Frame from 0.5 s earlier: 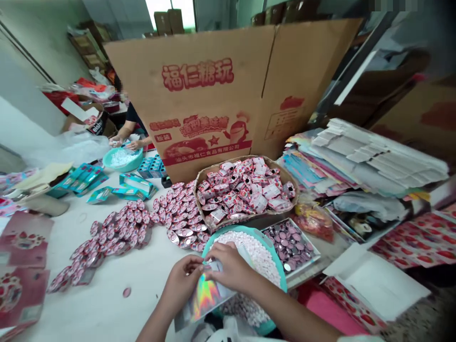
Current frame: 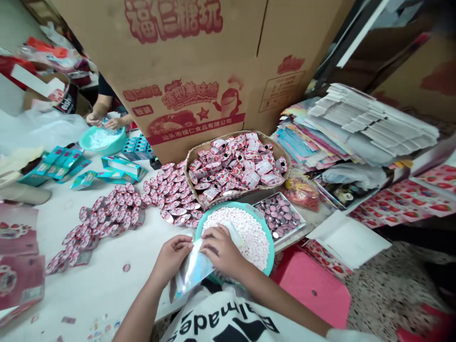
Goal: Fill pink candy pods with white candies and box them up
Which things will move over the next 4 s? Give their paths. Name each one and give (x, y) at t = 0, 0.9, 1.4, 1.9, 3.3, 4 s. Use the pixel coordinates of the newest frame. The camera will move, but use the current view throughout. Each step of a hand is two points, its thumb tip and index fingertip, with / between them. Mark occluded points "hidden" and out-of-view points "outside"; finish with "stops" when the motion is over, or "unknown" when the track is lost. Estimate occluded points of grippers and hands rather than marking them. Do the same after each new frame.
holographic sticker sheet: (194, 268) (132, 248) stops
narrow sticker strip: hidden (241, 228) (200, 245) (173, 255) (176, 248) (181, 249)
pink candy pod: hidden (181, 221) (181, 250) (169, 259) (175, 249) (181, 250)
left hand: (192, 244)/(190, 240) (182, 227)/(182, 223) (177, 256)/(178, 250) (173, 261)/(179, 252) (172, 247)/(170, 252) (173, 249)/(169, 248)
right hand: (201, 249)/(200, 252) (247, 222)/(249, 221) (204, 239)/(207, 238) (180, 251)/(183, 250) (184, 247)/(184, 246) (184, 246)/(190, 243)

